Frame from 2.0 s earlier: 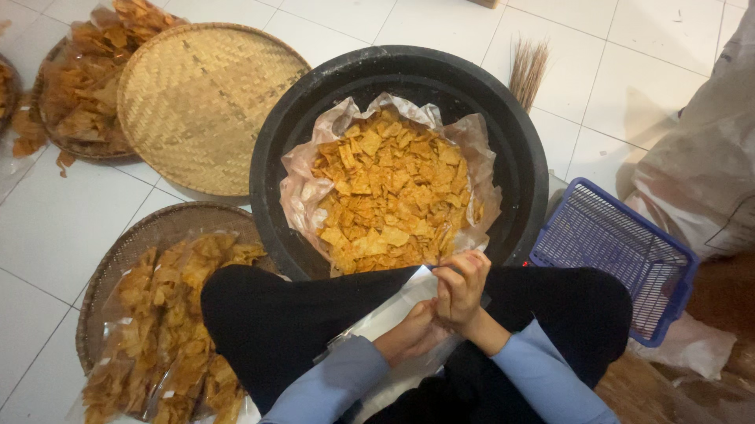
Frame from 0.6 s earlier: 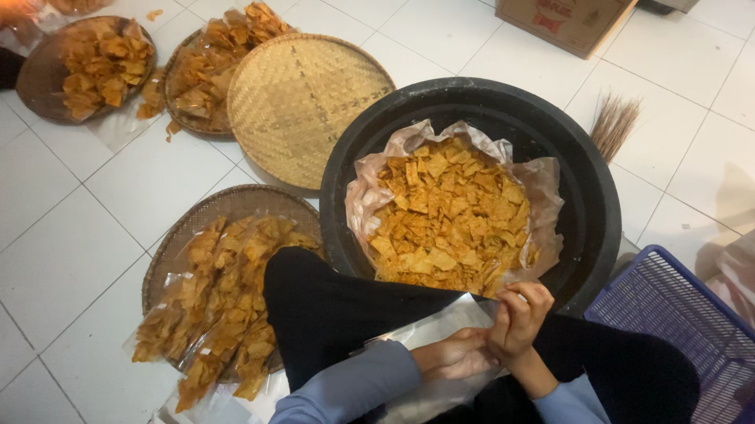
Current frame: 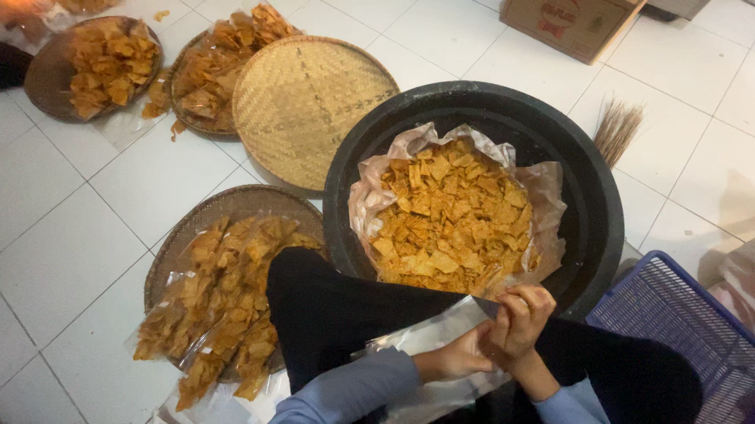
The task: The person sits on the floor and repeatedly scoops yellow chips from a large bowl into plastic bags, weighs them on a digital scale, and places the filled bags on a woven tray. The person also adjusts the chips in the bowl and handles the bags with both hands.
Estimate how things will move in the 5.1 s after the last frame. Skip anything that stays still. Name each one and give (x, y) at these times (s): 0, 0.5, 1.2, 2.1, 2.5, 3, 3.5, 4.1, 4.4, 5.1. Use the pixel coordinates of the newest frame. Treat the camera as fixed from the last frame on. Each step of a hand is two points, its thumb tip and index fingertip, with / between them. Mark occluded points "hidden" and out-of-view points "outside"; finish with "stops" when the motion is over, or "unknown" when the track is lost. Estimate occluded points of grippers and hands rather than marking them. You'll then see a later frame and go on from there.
clear plastic bag: (510, 297) (507, 295) (493, 289) (441, 262) (462, 272) (459, 291) (460, 293) (458, 288) (418, 246) (400, 196)
left hand: (499, 366)/(505, 337) (491, 338)/(495, 331) (491, 338)/(493, 330) (455, 279)/(472, 270) (476, 326)/(488, 319) (495, 353)/(500, 346) (496, 350)/(500, 343) (497, 331)/(491, 297) (433, 247)/(441, 240) (402, 187)/(404, 184)
right hand: (501, 304)/(502, 296) (497, 308)/(498, 298) (494, 308)/(497, 298) (466, 308)/(462, 298) (443, 310)/(437, 268) (437, 291)/(430, 271) (436, 299)/(432, 275) (442, 290)/(437, 262) (456, 307)/(436, 282) (472, 197)/(493, 186)

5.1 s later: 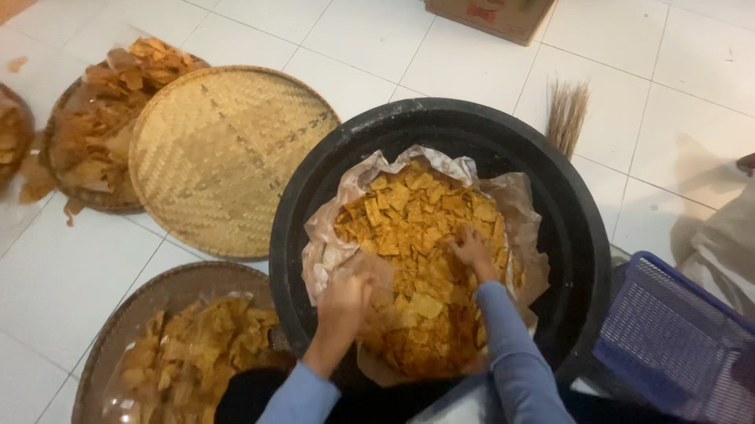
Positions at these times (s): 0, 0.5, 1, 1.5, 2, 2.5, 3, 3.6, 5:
clear plastic bag: (372, 294) (395, 319) (388, 318) (394, 301) (392, 314) (394, 311) (394, 312) (390, 321) (394, 316)
handful of yellow chips: hidden (442, 279) (450, 291) (456, 264) (420, 290) (412, 280) (420, 284) (423, 292) (415, 312)
left hand: (371, 283)/(372, 276) (388, 302)/(398, 295) (379, 290)/(382, 289) (394, 286)/(388, 289) (391, 293)/(392, 288) (394, 283)/(393, 284) (403, 278)/(403, 284) (407, 286)/(413, 278) (406, 290)/(408, 291)
right hand: (445, 237)/(464, 219) (428, 291)/(442, 257) (436, 296)/(455, 272) (451, 295)/(470, 257) (416, 321)/(425, 279) (425, 318)/(415, 282) (430, 304)/(431, 272) (429, 301)/(431, 274) (430, 313)/(424, 287)

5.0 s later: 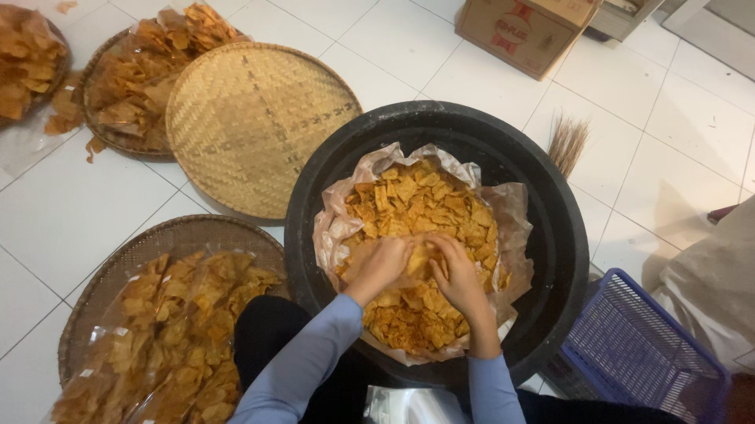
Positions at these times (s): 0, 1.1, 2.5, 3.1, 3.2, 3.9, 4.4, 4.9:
clear plastic bag: (395, 269) (405, 274) (398, 284) (390, 268) (390, 271) (390, 271) (391, 275) (383, 276)
handful of yellow chips: (419, 259) (411, 274) hidden hidden hidden hidden hidden hidden
handful of yellow chips: hidden hidden hidden (405, 268) (406, 267) (415, 265) (419, 243) (391, 252)
left hand: (411, 246)/(411, 249) (405, 253)/(404, 255) (386, 272)/(391, 261) (385, 268)/(400, 251) (383, 272)/(388, 242) (372, 274)/(379, 244) (385, 273)/(387, 249) (366, 264)/(369, 249)
right hand: (431, 262)/(431, 238) (425, 261)/(425, 237) (426, 263)/(444, 246) (394, 280)/(415, 255) (397, 281)/(420, 256) (408, 277)/(425, 250) (408, 263)/(429, 224) (401, 258)/(399, 250)

